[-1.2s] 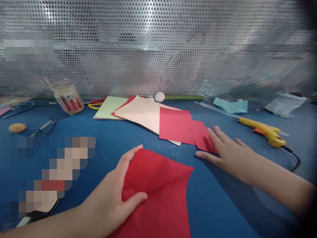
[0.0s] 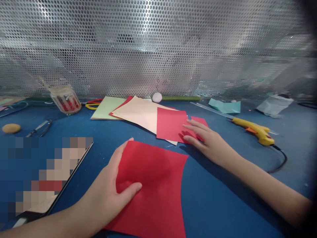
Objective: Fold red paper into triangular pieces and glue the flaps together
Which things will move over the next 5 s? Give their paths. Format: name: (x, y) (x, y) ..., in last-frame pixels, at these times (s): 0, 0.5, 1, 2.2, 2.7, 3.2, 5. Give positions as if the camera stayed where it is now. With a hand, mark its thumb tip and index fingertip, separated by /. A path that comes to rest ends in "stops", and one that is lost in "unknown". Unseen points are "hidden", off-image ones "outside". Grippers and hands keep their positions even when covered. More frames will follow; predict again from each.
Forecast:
large creased red paper square: (150, 185) hidden hidden (155, 200) (158, 198) (156, 192) (154, 193)
right hand: (183, 136)/(180, 127) (179, 143)/(173, 141) (185, 169)/(171, 167) outside/(173, 216) (173, 186)/(178, 192) (171, 173)/(156, 173) (173, 169)/(161, 175)

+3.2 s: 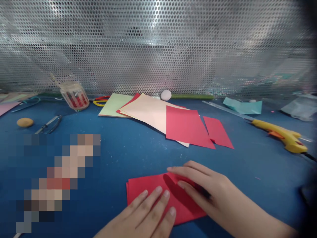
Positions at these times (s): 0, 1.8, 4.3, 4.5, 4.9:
right hand: (184, 178)/(166, 176) (186, 174)/(171, 179) (171, 219)/(166, 224) (175, 218)/(178, 230) unknown

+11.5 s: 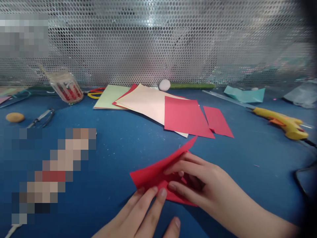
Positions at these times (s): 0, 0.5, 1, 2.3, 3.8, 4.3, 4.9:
large creased red paper square: (162, 177) (163, 179) (160, 172) (161, 176) (163, 177) (165, 179) (173, 178)
right hand: (173, 178)/(165, 178) (174, 178)/(168, 186) (173, 185)/(161, 193) (181, 209)/(162, 213) (186, 209)/(172, 212) (204, 197)/(205, 221) (182, 156)/(189, 167)

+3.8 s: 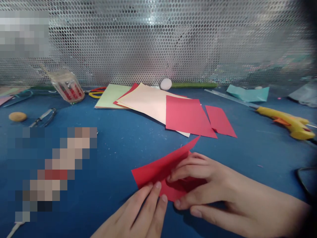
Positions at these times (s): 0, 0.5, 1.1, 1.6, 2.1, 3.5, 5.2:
large creased red paper square: (164, 177) (167, 178) (174, 178) (174, 180) (174, 193) (163, 200) (165, 203)
left hand: (150, 214)/(161, 198) (149, 213)/(162, 198) (146, 202)/(153, 200) (156, 209)/(164, 200) (152, 207)/(162, 194) (157, 208)/(158, 182) unknown
right hand: (188, 210)/(174, 213) (206, 197)/(208, 222) (184, 156)/(191, 167) (182, 165)/(172, 147) (184, 192)/(166, 171) (180, 208)/(160, 194) (191, 216)/(165, 212)

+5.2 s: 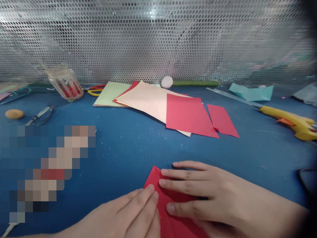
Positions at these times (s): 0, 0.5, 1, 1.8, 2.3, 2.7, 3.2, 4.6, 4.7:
large creased red paper square: (164, 205) (164, 204) (165, 204) (167, 205) (165, 202) (164, 202) (166, 206) (173, 208) (172, 208)
right hand: (191, 218)/(164, 214) (187, 221)/(161, 210) (192, 215)/(163, 213) (190, 218)/(168, 210) (190, 224)/(167, 211) (190, 224)/(169, 212) (191, 221)/(166, 212) (209, 218)/(218, 234) (204, 212)/(215, 228)

